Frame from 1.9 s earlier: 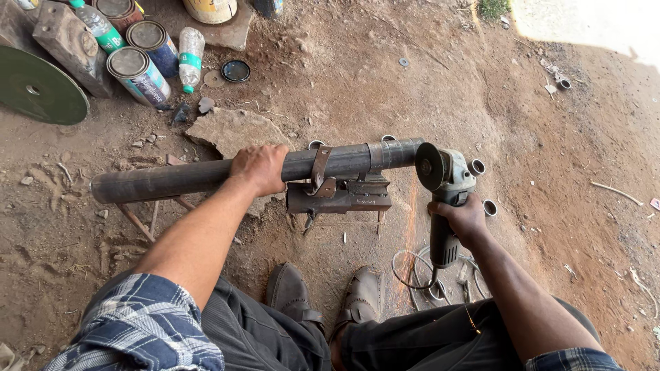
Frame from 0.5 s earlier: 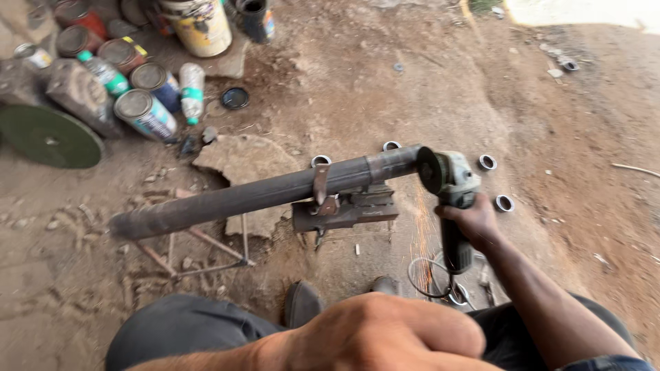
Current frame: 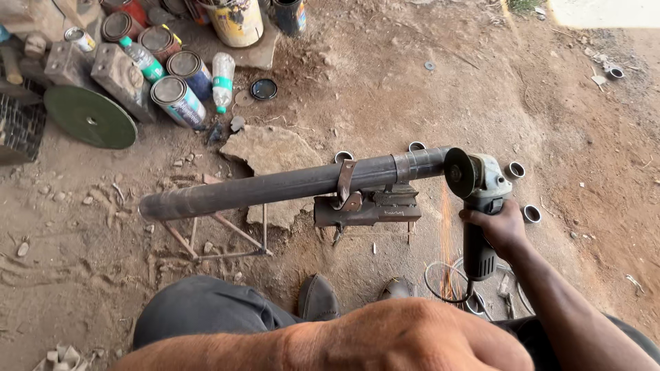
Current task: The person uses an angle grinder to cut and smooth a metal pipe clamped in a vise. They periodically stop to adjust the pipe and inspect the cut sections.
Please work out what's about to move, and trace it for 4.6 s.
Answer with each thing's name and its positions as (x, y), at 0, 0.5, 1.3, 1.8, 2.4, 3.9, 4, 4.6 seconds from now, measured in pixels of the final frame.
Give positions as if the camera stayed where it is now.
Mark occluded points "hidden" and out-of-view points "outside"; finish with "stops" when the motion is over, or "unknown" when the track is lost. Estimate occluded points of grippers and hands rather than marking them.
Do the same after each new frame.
long metal pipe: (295, 184) (295, 184) (270, 184) (279, 185) stops

